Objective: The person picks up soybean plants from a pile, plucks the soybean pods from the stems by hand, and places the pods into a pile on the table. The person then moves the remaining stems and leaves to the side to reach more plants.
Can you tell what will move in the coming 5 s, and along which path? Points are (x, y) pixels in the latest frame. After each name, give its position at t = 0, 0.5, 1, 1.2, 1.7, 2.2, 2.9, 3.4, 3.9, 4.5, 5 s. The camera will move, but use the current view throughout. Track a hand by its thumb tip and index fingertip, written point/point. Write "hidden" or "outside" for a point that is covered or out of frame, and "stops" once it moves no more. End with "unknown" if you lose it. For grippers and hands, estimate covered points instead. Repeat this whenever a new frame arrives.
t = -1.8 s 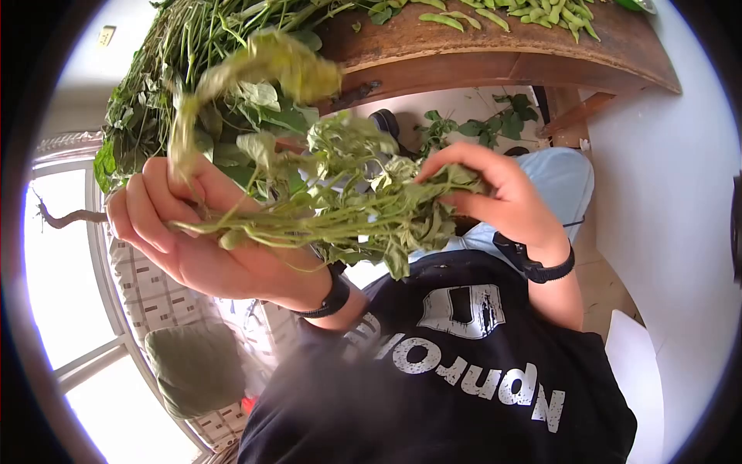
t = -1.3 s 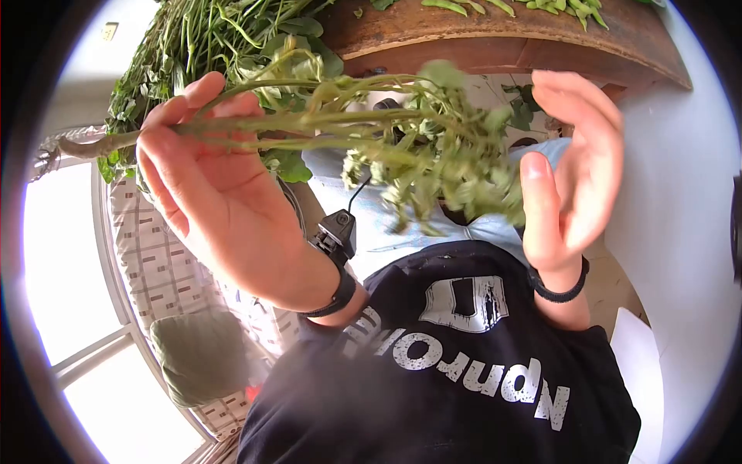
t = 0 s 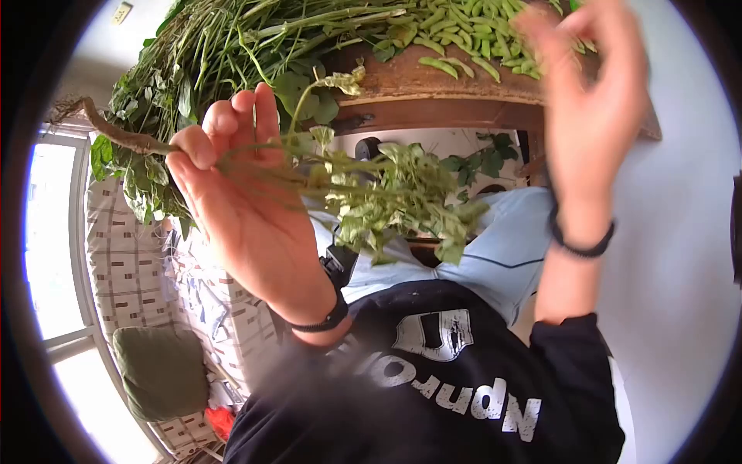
soybean plant with wilted leaves and bent root: (304, 180) (307, 194) (263, 230) (262, 230) (283, 216) (280, 217) (286, 175) (250, 127) (284, 74) (315, 76) (319, 62)
left hand: (167, 177)/(206, 162) (191, 165)/(237, 166) (126, 213)/(147, 234) (129, 213)/(150, 240) (128, 223)/(143, 244) (120, 260)/(158, 264) (144, 203)/(162, 193) (148, 183)/(174, 170) (199, 98)/(234, 104) (218, 88)/(249, 92) (228, 77)/(259, 81)
right hand: (532, 35)/(549, 17) (372, 207)/(373, 185) (596, 35)/(589, 22) (473, 89)/(470, 63) (433, 211)/(440, 166) (351, 228)/(360, 215) (609, 59)/(614, 45) (559, 8)/(557, 8) outside outside outside

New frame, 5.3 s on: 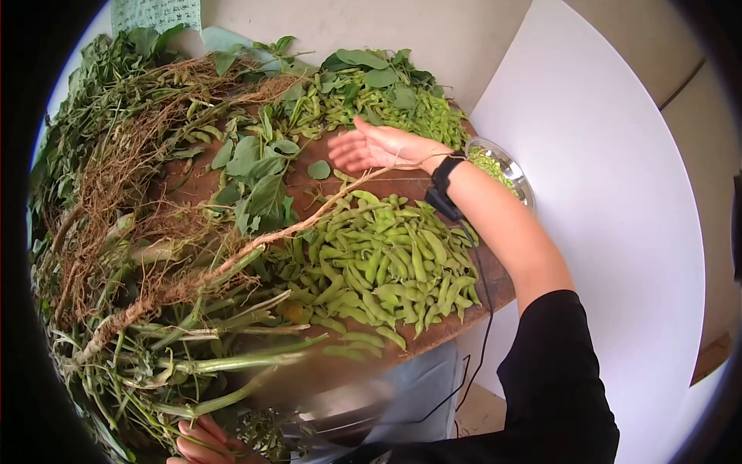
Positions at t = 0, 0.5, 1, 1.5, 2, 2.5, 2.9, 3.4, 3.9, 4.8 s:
soybean plant with wilted leaves and bent root: (255, 435) outside hidden hidden hidden hidden hidden hidden hidden hidden
slender soybean plant with bushy roots: hidden hidden hidden hidden (90, 77) (97, 79) hidden hidden hidden outside
right hand: (360, 111)/(336, 139) (479, 186)/(449, 175) (551, 404)/(540, 389) unknown

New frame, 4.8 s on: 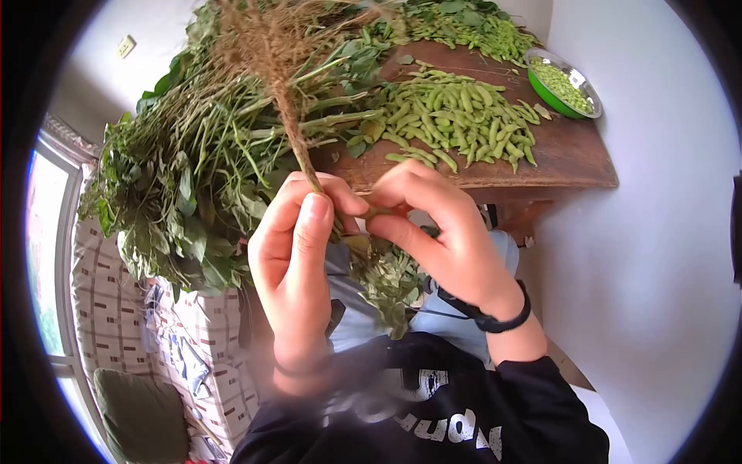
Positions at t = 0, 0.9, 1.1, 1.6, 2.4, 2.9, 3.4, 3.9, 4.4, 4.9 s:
slender soybean plant with bushy roots: (342, 226) (285, 191) (296, 199) (309, 229) (255, 306) (174, 295) hidden hidden hidden hidden
left hand: (321, 199)/(353, 201) (264, 168)/(282, 160) (276, 173)/(298, 171) (260, 191)/(279, 195) (130, 287)/(138, 300) unknown
right hand: (371, 231)/(369, 212) (640, 352)/(642, 328) (508, 113)/(512, 93) (354, 233)/(353, 219) (402, 251)/(371, 235) (394, 300)/(366, 264) unknown

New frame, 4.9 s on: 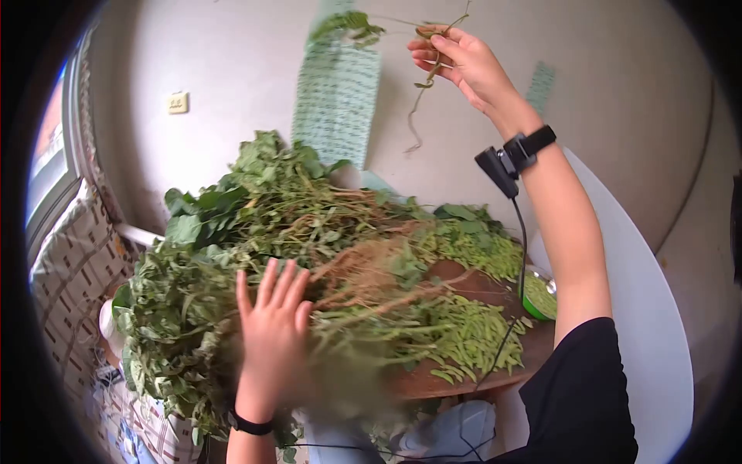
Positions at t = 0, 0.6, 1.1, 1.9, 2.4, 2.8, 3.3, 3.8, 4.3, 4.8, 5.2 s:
small soybean sprig with few leaves: (423, 32) (532, 395) (492, 402) (189, 298) hidden hidden hidden hidden hidden hidden hidden
leafy soybean plant with long taproot: hidden hidden hidden hidden hidden (309, 187) (309, 152) (488, 131) (545, 429) (496, 431) (452, 416)
left hand: (303, 303)/(303, 273) (510, 414)/(514, 410) (467, 424)/(469, 420) (216, 293)/(228, 269) (310, 301)/(297, 274) (318, 316)/(306, 284) (317, 315)/(304, 283) (309, 325)/(301, 293) (565, 402)/(561, 404) (501, 406)/(501, 404) (437, 391)/(444, 388)
right hand: (433, 40)/(417, 38) (550, 397)/(532, 389) (500, 402)/(501, 400) (542, 276)/(540, 256) (368, 86)/(369, 89) (341, 212)/(345, 203) (349, 147)/(356, 144) (583, 143)/(582, 133) (590, 395)/(596, 393) (495, 440)/(511, 435) outside/(557, 462)

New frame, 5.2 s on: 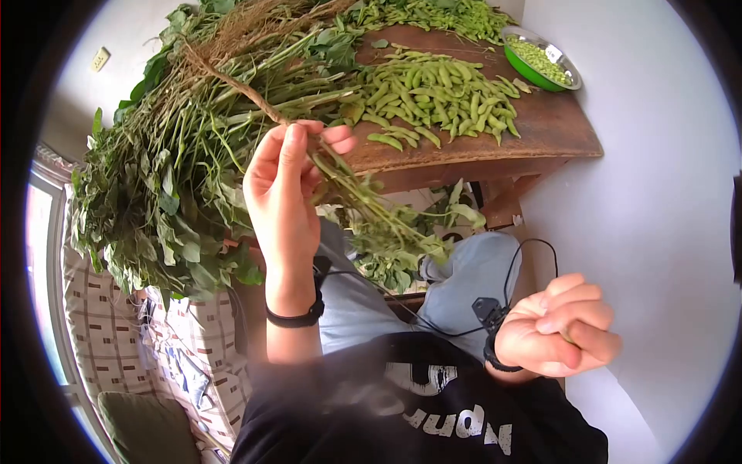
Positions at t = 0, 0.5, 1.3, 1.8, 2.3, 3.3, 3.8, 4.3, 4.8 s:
leafy soybean plant with long taproot: (342, 180) (309, 182) (250, 213) (216, 270) (221, 298) (233, 322) (250, 303) (225, 296) (251, 303)
left hand: (287, 129)/(311, 127) (264, 148)/(285, 131) (122, 210)/(143, 210) (92, 274)/(101, 261) (102, 302)/(146, 316) (128, 350)/(196, 362) (150, 312)/(220, 326) (122, 300)/(167, 322) (134, 294)/(175, 326)
right hand: (553, 364)/(560, 320) (517, 81)/(521, 67) (629, 433)/(633, 404) (588, 106)/(584, 78) (296, 275)/(298, 268) (269, 337)/(276, 311) (282, 300)/(291, 297) (535, 86)/(535, 60) (315, 286)/(316, 274)

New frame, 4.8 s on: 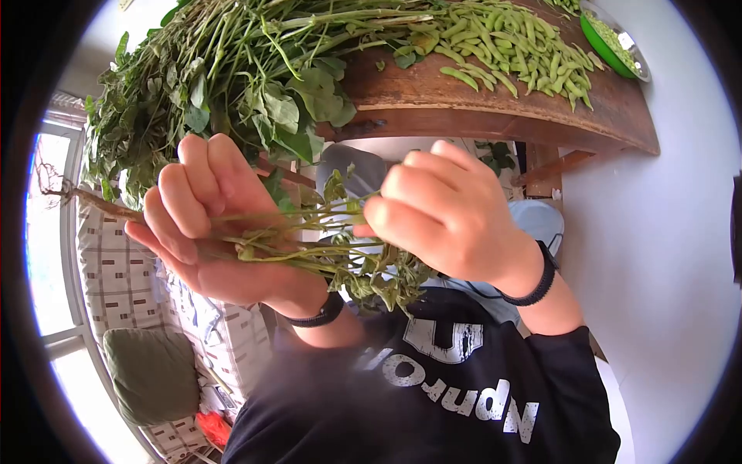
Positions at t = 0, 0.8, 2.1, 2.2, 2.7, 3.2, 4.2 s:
leafy soybean plant with long taproot: (296, 238) (253, 214) hidden hidden hidden hidden hidden
left hand: (132, 224)/(185, 265) (114, 246)/(132, 260) (210, 20)/outside (211, 22)/outside (213, 25)/outside (209, 23)/outside unknown
right hand: (379, 223)/(385, 207) (419, 214)/(402, 152) unknown

